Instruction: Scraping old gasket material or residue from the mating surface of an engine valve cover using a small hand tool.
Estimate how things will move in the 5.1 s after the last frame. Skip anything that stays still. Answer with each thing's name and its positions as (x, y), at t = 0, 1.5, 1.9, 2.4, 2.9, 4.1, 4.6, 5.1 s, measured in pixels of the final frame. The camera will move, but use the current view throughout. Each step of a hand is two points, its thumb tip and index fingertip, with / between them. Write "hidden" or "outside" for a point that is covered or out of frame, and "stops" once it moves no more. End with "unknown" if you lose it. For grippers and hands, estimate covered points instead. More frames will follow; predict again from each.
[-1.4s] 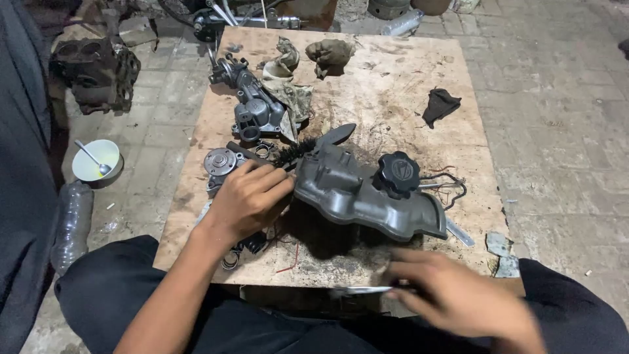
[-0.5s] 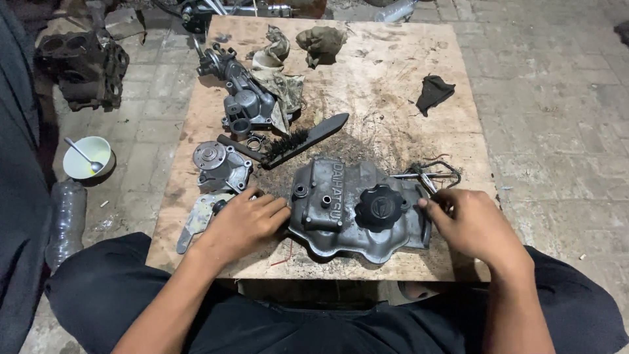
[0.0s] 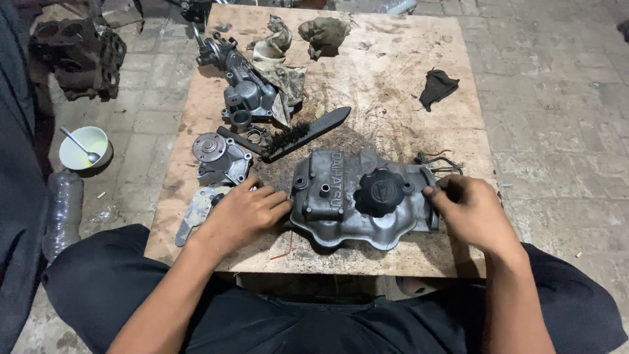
grey metal valve cover with black cap: (360, 199) (352, 194) stops
small thin-handled brush: (430, 182) (427, 174) (444, 173) (437, 193) (448, 181) (439, 180) (437, 193) (433, 220)
left hand: (264, 214)/(291, 204) (324, 208)/(319, 194) (369, 210)/(382, 179) (373, 221)/(382, 180) stops
right hand: (427, 189)/(446, 207) (430, 187)/(431, 175) (449, 193)/(438, 166) (424, 187)/(427, 213) (428, 175)/(429, 200) (427, 163)/(432, 188) (422, 179)/(420, 204) (411, 210)/(418, 243)

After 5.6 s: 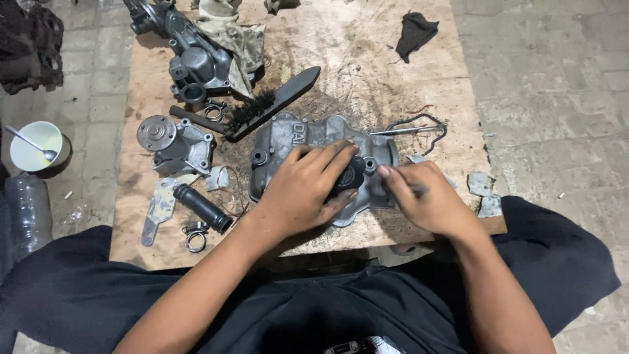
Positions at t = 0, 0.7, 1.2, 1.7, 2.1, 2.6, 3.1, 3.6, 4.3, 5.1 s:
small thin-handled brush: (405, 187) (400, 194) (416, 183) (397, 193) (400, 203) (416, 192) (400, 196) (408, 203) (415, 196) (402, 211)
right hand: (379, 175)/(398, 203) (379, 180)/(392, 212) (396, 170)/(398, 201) (372, 182)/(376, 212) (379, 188)/(384, 215) (391, 181)/(387, 205) (378, 193)/(382, 221) (387, 200)/(382, 224) (392, 187)/(393, 214) (379, 203)/(386, 232)

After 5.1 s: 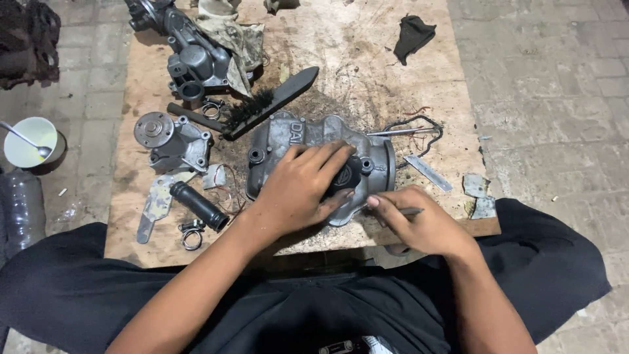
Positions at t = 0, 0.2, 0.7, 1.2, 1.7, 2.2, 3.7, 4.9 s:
small thin-handled brush: (397, 210) (416, 186) (421, 174) (412, 164) (421, 159) (412, 182) (414, 161) (416, 164)
right hand: (375, 202)/(381, 231) (399, 169)/(404, 197) (406, 156)/(408, 184) (394, 145)/(397, 172) (398, 145)/(399, 174) (385, 174)/(385, 199) (384, 146)/(387, 181) (386, 149)/(394, 183)

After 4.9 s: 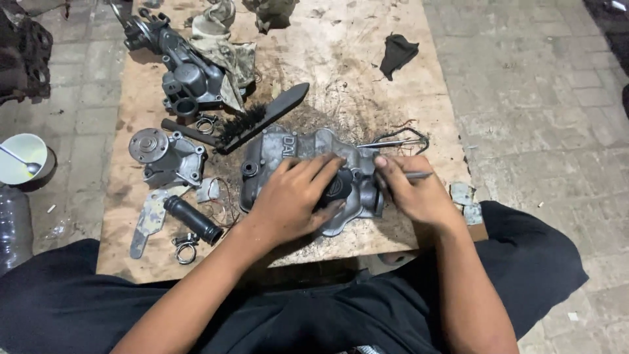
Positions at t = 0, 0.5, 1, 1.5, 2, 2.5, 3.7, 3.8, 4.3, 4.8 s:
small thin-handled brush: (405, 175) (413, 172) (406, 165) (404, 160) (401, 169) (403, 187) (417, 182) (421, 195) (418, 169) (417, 138)
right hand: (376, 161)/(385, 193) (387, 152)/(386, 188) (384, 146)/(384, 180) (383, 145)/(384, 173) (380, 164)/(385, 165) (380, 180)/(387, 189) (395, 172)/(406, 182) (389, 185)/(401, 199) (399, 165)/(401, 175) (423, 150)/(424, 122)

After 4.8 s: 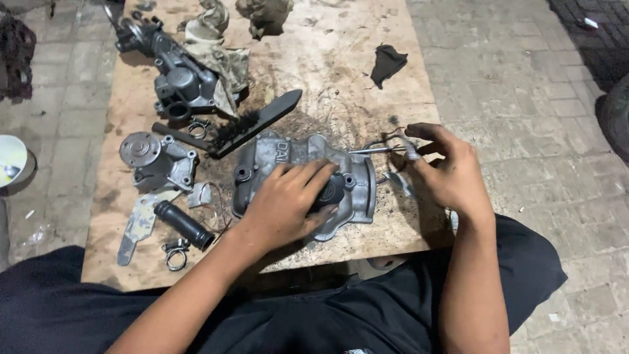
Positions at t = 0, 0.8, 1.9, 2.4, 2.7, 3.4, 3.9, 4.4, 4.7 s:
small thin-handled brush: (407, 146) (370, 151) stops
thin metal screwdriver: (381, 149) (381, 149) (382, 176) (388, 162) (383, 166) (409, 158) (397, 157) stops
flat metal scraper blade: (401, 184) (401, 184) (401, 184) (401, 184) (401, 184) (401, 184) (404, 192) (382, 185) (386, 212)
right hand: (412, 157)/(414, 130) (448, 176)/(443, 167) (370, 195)/(371, 192) (373, 170)/(372, 166) (373, 179)/(372, 176) (418, 170)/(419, 135) (414, 203)/(412, 185) (393, 198)/(384, 184) (391, 213)/(384, 206)

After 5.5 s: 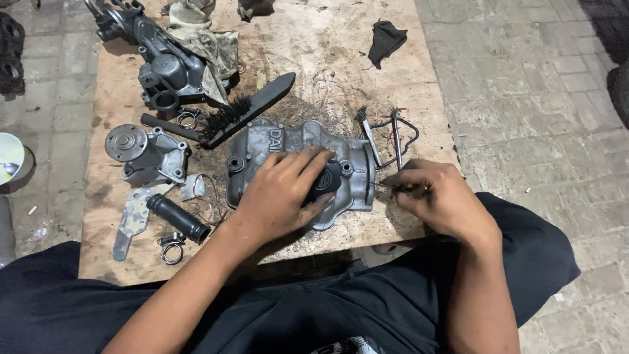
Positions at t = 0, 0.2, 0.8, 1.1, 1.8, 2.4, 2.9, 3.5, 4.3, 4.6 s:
flat metal scraper blade: (387, 187) (376, 202) (363, 195) (360, 194) (355, 200) (348, 201) (356, 192) (355, 184) (354, 197) (354, 198)
left hand: (329, 197)/(332, 154) (331, 198)/(332, 154) (329, 200)/(333, 156) (327, 202)/(332, 155) (328, 201)/(330, 154) (320, 201)/(330, 155) stops
right hand: (397, 196)/(389, 188) (390, 209)/(381, 200) (365, 206)/(359, 201) (368, 206)/(359, 199) (362, 212)/(356, 199) (361, 213)/(353, 208) (363, 207)/(355, 202) (365, 203)/(359, 198) (361, 206)/(353, 204) (361, 205)/(354, 204)

